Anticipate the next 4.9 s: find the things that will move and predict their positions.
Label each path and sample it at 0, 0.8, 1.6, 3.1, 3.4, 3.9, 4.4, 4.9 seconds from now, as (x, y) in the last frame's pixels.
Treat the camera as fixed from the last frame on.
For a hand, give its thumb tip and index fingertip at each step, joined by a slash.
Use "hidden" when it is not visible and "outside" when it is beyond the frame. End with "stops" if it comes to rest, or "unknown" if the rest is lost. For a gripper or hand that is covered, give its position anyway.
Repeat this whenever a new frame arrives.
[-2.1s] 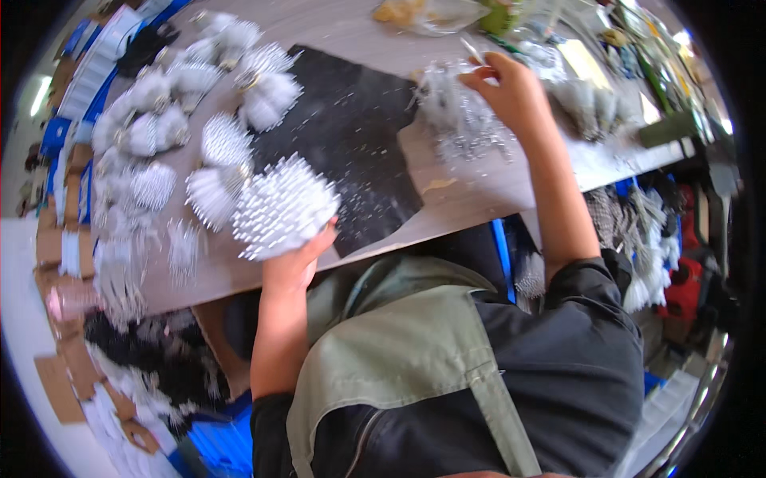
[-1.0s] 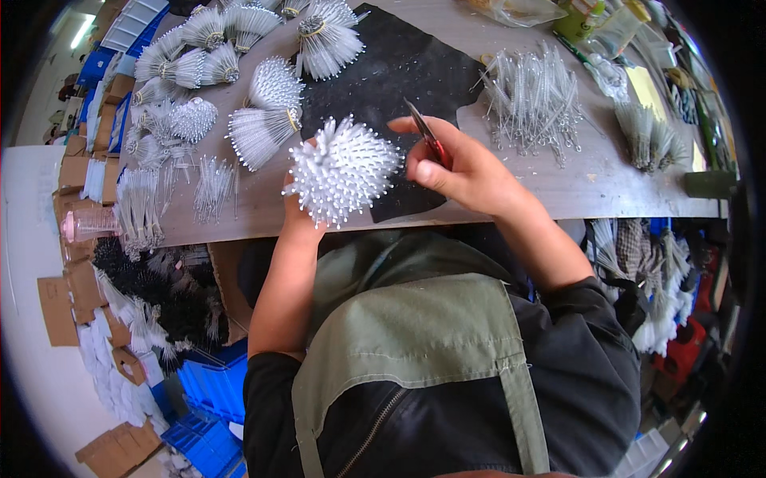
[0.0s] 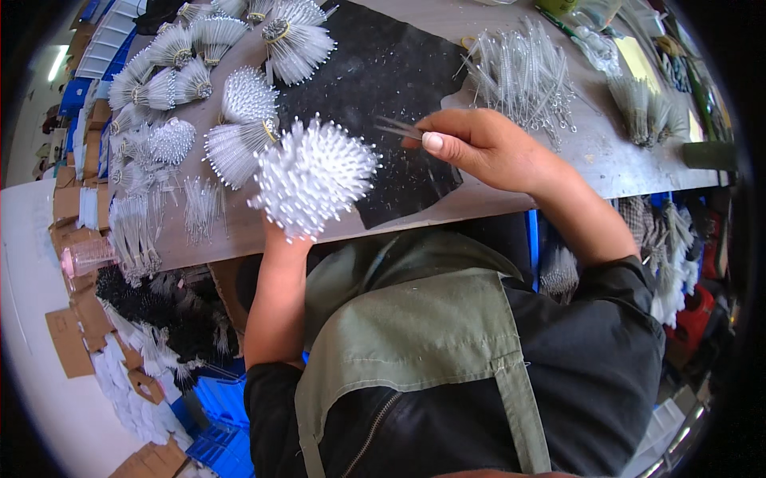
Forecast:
bundle of white-tipped straw brushes: (315, 177) (320, 161) (313, 166) (347, 196) stops
red-handled thread snips: (405, 130) (403, 118) (537, 21) (414, 171) (412, 172) (414, 177) (413, 182) (414, 174)
left hand: (315, 178)/(305, 146) (356, 192)/(356, 178) (355, 189)/(341, 161) (324, 183)/(331, 164) (318, 178)/(331, 166) (316, 177)/(332, 166) (305, 173)/(332, 168) (330, 189)/(330, 167)
right hand: (424, 152)/(426, 147) (383, 152)/(385, 145) (519, 37)/(519, 38) (432, 176)/(436, 169) (432, 175)/(438, 168) (440, 181)/(443, 172) (440, 183)/(439, 175) (437, 184)/(436, 168)

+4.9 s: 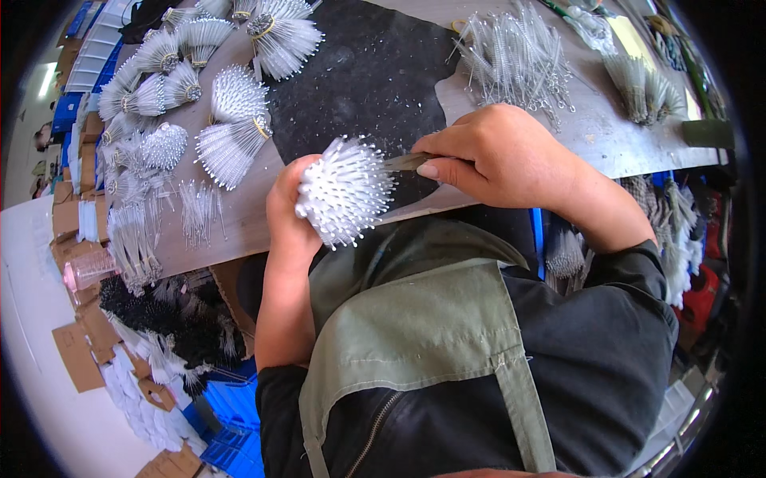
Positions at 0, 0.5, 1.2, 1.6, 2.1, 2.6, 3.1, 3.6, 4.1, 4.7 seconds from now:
bundle of white-tipped straw brushes: (345, 191) (340, 181) (340, 183) (345, 188) (333, 186) (342, 204) (351, 203) (331, 172) (348, 183) (354, 189)
red-handled thread snips: (410, 161) (402, 146) (409, 165) (402, 166) (483, 68) (400, 181) (418, 194) (428, 96) (417, 144) (409, 155)
left hand: (325, 183)/(323, 160) (349, 212)/(337, 167) (338, 189)/(326, 161) (330, 183)/(314, 162) (328, 182)/(300, 164) (330, 183)/(304, 170) (334, 180)/(311, 164) (359, 197)/(341, 156) (354, 222)/(341, 167) (359, 223)/(351, 174)
right hand: (435, 170)/(434, 154) (427, 154)/(426, 146) (418, 146)/(415, 202) (410, 146)/(410, 205) (487, 96)/(459, 137) (418, 190)/(421, 194) (451, 201)/(432, 201) (416, 116)/(402, 131) (443, 149)/(443, 132) (435, 154)/(446, 143)

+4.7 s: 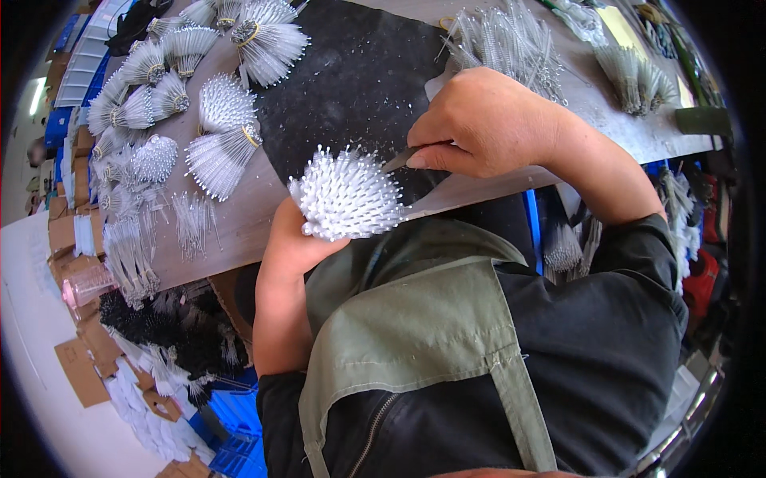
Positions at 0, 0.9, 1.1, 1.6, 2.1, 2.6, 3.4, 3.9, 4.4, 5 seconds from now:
bundle of white-tipped straw brushes: (347, 195) (339, 193) (339, 193) (342, 196) (343, 190) (343, 187) (340, 171) (319, 172) (328, 182) (329, 194)
red-handled thread snips: (401, 159) (405, 158) (402, 159) (401, 138) (403, 148) (391, 151) (531, 4) (465, 49) (391, 135) (393, 174)
left hand: (354, 230)/(343, 180) (346, 233)/(330, 175) (347, 233)/(331, 176) (351, 225)/(337, 176) (352, 224)/(339, 177) (358, 228)/(352, 182) (343, 197)/(325, 158) (298, 177)/(301, 144) (310, 174)/(297, 155) (312, 182)/(293, 164)
right hand: (427, 157)/(438, 145) (432, 158)/(441, 140) (427, 158)/(438, 142) (424, 141)/(430, 129) (388, 168)/(379, 159) (382, 168)/(377, 156) (517, 23)/(519, 16) (475, 62)/(470, 53) (410, 155)/(403, 154) (418, 178)/(424, 168)

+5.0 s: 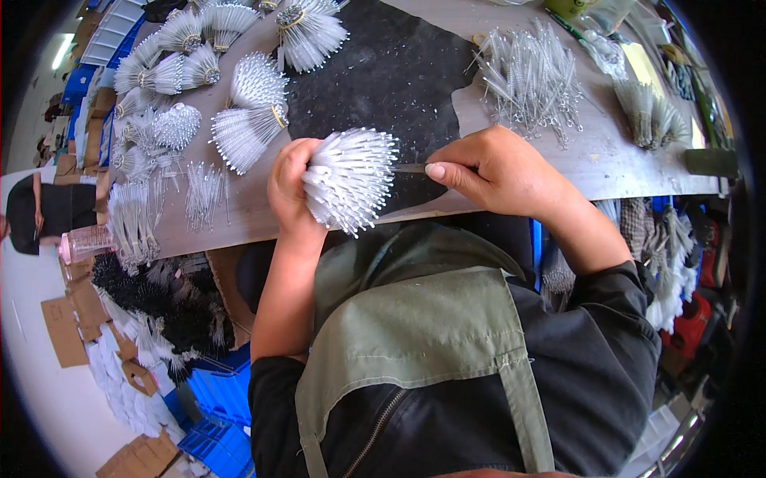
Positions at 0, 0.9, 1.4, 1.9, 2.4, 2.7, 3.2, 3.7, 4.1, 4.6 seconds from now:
bundle of white-tipped straw brushes: (349, 179) (345, 169) (338, 159) (344, 157) (359, 166) (355, 164) (347, 169) (356, 155) (347, 211) (355, 239)
red-handled thread snips: (414, 168) (409, 163) (405, 147) (390, 154) (395, 151) (403, 157) (454, 106) (417, 152) (391, 200) (394, 231)
left hand: (335, 165)/(320, 145) (318, 164)/(315, 144) (331, 159)/(327, 131) (373, 194)/(364, 155) (377, 212)/(383, 176) (372, 213)/(380, 180) (349, 182)/(345, 141) (360, 178)/(349, 145) (374, 238)/(354, 205) (375, 276)/(363, 243)
right hand: (437, 175)/(443, 168) (429, 171)/(442, 169) (415, 164)/(426, 166) (401, 164)/(382, 143) (399, 166)/(396, 146) (405, 174)/(397, 155) (418, 135)/(423, 136) (406, 165)/(394, 145) (390, 215)/(386, 198) (390, 250)/(390, 242)

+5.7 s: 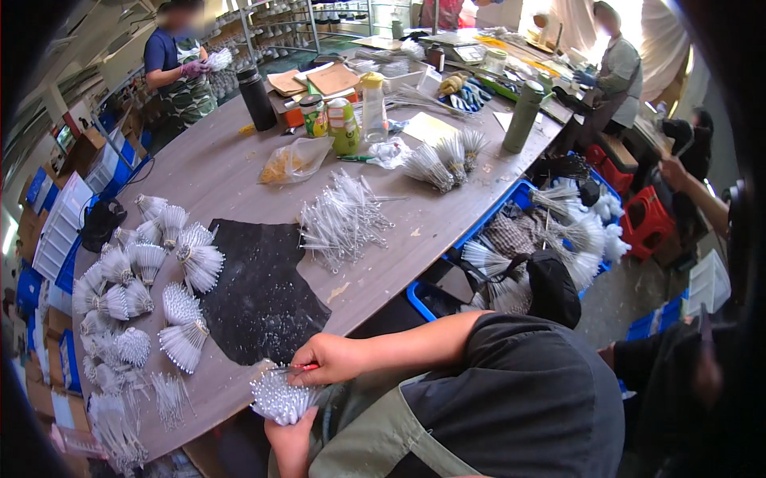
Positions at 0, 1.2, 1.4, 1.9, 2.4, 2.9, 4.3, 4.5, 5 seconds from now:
bundle of white-tipped straw brushes: (283, 393) (285, 401) (279, 391) (286, 399) (289, 397) (290, 383) (270, 378) (264, 376) (220, 380)
red-handled thread snips: (299, 368) (306, 383) (312, 374) (299, 342) (301, 343) (300, 327) (256, 309) (248, 303) (281, 359)
left hand: (314, 408)/(289, 391) (318, 412)/(294, 393) (312, 402)/(293, 387) (276, 399)/(274, 377) (267, 394)/(273, 374) (311, 390)/(289, 373) (298, 390)/(297, 373) (293, 383)/(292, 371) (233, 366)/(239, 363)
right hand: (299, 386)/(298, 380) (313, 387)/(304, 381) (308, 376)/(298, 368) (295, 368)/(301, 368) (298, 368)/(292, 369) (292, 350)/(287, 352) (254, 328)/(253, 338) (250, 314)/(249, 330) (277, 380)/(272, 375)

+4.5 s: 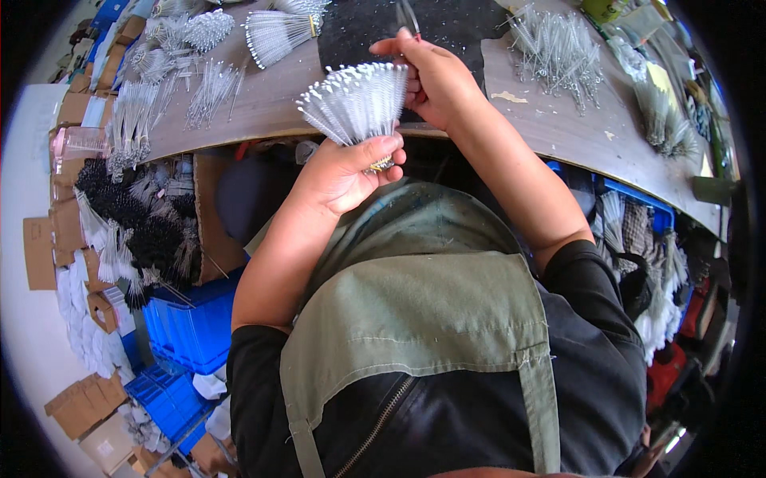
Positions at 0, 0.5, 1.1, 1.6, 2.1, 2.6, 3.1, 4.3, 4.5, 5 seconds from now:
bundle of white-tipped straw brushes: (357, 110) (298, 80) (297, 74) (298, 77) (290, 56) (392, 5) (408, 13) (403, 21) (404, 23) (405, 29)
red-handled thread snips: (408, 23) (402, 104) (403, 82) (420, 66) (422, 55) (499, 60) (532, 73) (466, 60) (465, 61) (485, 41)
left hand: (389, 142)/(394, 129) (331, 73)/(341, 75) (333, 64)/(341, 66) (330, 72)/(349, 68) (332, 65)/(362, 57) (416, 14)/(447, 10) (441, 34)/(461, 28) (382, 14)/(457, 30) (391, 16)/(463, 35) (404, 25)/(468, 31)
right hand: (400, 35)/(381, 50) (375, 124)/(372, 114) (384, 97)/(390, 100) (400, 89)/(393, 93) (404, 94)/(390, 100) (476, 81)/(475, 83) (486, 75)/(478, 66) (441, 77)/(446, 72) (450, 72)/(458, 65) (463, 52)/(471, 54)

